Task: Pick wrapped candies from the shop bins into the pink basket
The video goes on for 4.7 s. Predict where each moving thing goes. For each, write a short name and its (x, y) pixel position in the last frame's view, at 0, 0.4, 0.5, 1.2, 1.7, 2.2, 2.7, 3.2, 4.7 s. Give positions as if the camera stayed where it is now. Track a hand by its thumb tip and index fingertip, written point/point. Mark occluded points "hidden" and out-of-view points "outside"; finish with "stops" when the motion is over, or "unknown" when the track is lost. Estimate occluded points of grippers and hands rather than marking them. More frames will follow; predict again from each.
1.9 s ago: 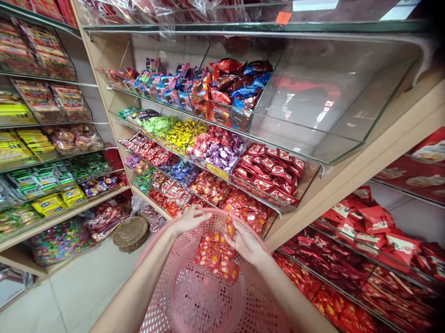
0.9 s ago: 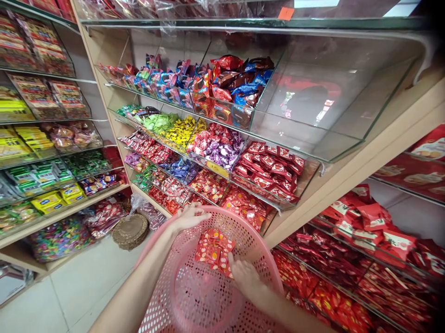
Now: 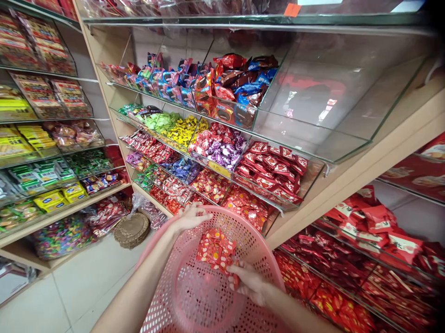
red wrapped candy with yellow spot: (233, 279) (236, 260) (239, 262) (235, 276) (233, 273) (234, 258) (236, 269) (235, 266) hidden
right hand: (227, 267)/(233, 266) (233, 264)/(237, 252) (237, 266)/(240, 251) (234, 266)/(239, 250) (234, 286)/(236, 279) (234, 279)/(233, 271) (230, 249)/(232, 258) (234, 241)/(232, 248) (243, 211)/(242, 210)

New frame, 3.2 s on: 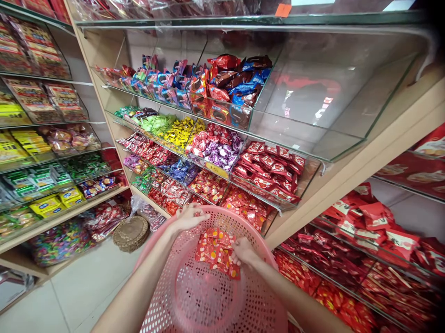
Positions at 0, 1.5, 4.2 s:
red wrapped candy with yellow spot: hidden (243, 211) (235, 253)
right hand: (233, 242)/(232, 250) (242, 211)/(240, 210) (235, 255)/(237, 259)

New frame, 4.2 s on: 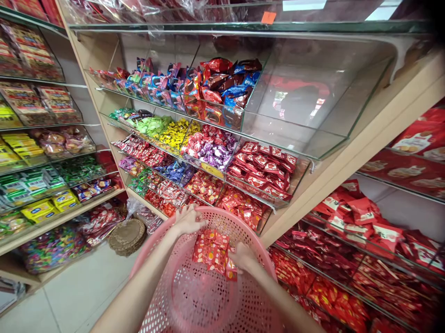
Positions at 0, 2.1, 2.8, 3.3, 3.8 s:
red wrapped candy with yellow spot: hidden hidden (237, 218) (211, 238) (209, 240)
right hand: (231, 254)/(233, 258) (236, 216)/(241, 215) (235, 225)/(238, 218) (214, 254)/(208, 245) (210, 243)/(212, 240)

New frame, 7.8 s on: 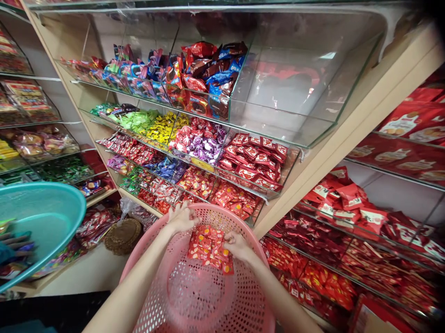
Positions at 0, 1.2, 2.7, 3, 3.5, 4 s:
pink perforated plastic basket: (197, 277) (197, 272) (199, 258) stops
red wrapped candy with yellow spot: hidden hidden hidden (240, 203) (233, 204) (218, 223)
left hand: (202, 219)/(195, 221) (202, 217)/(196, 220) (192, 208)/(184, 197) stops
right hand: (224, 246)/(225, 242) (217, 249)/(220, 241) (246, 204)/(240, 203) (244, 203)/(240, 205) (242, 204)/(242, 207) (223, 224)/(226, 224)

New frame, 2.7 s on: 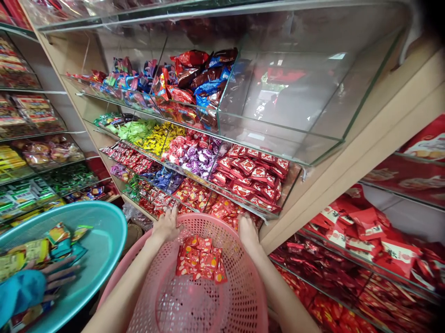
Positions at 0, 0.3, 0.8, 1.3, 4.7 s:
pink perforated plastic basket: (188, 283) (187, 279) (188, 282) (188, 282) (173, 287)
red wrapped candy with yellow spot: hidden (235, 223) (226, 224) (211, 243) hidden
left hand: (184, 224)/(177, 210) (182, 220)/(178, 212) (182, 220)/(178, 213) (183, 220)/(178, 214) (165, 227)/(162, 219)
right hand: (244, 221)/(237, 219) (239, 223)/(234, 225) (236, 225)/(237, 227) (217, 244)/(220, 244) (222, 213)/(229, 219)

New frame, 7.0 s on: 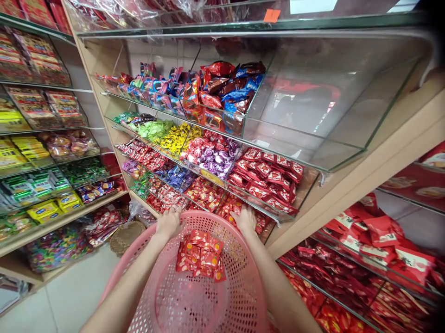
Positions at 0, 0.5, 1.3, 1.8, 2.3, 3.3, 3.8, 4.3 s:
pink perforated plastic basket: (189, 281) (185, 285) (186, 286) (186, 288) (187, 291) (187, 292) (187, 295) (188, 296)
red wrapped candy with yellow spot: hidden (236, 215) (226, 220) (217, 220) (214, 246) (212, 255) (210, 258) hidden
right hand: (234, 212)/(242, 206) (237, 214)/(243, 208) (229, 229)/(230, 214) (213, 227)/(216, 220) (218, 235)/(215, 242) (212, 251)/(214, 248) (209, 258)/(213, 255) (207, 270)/(208, 255)

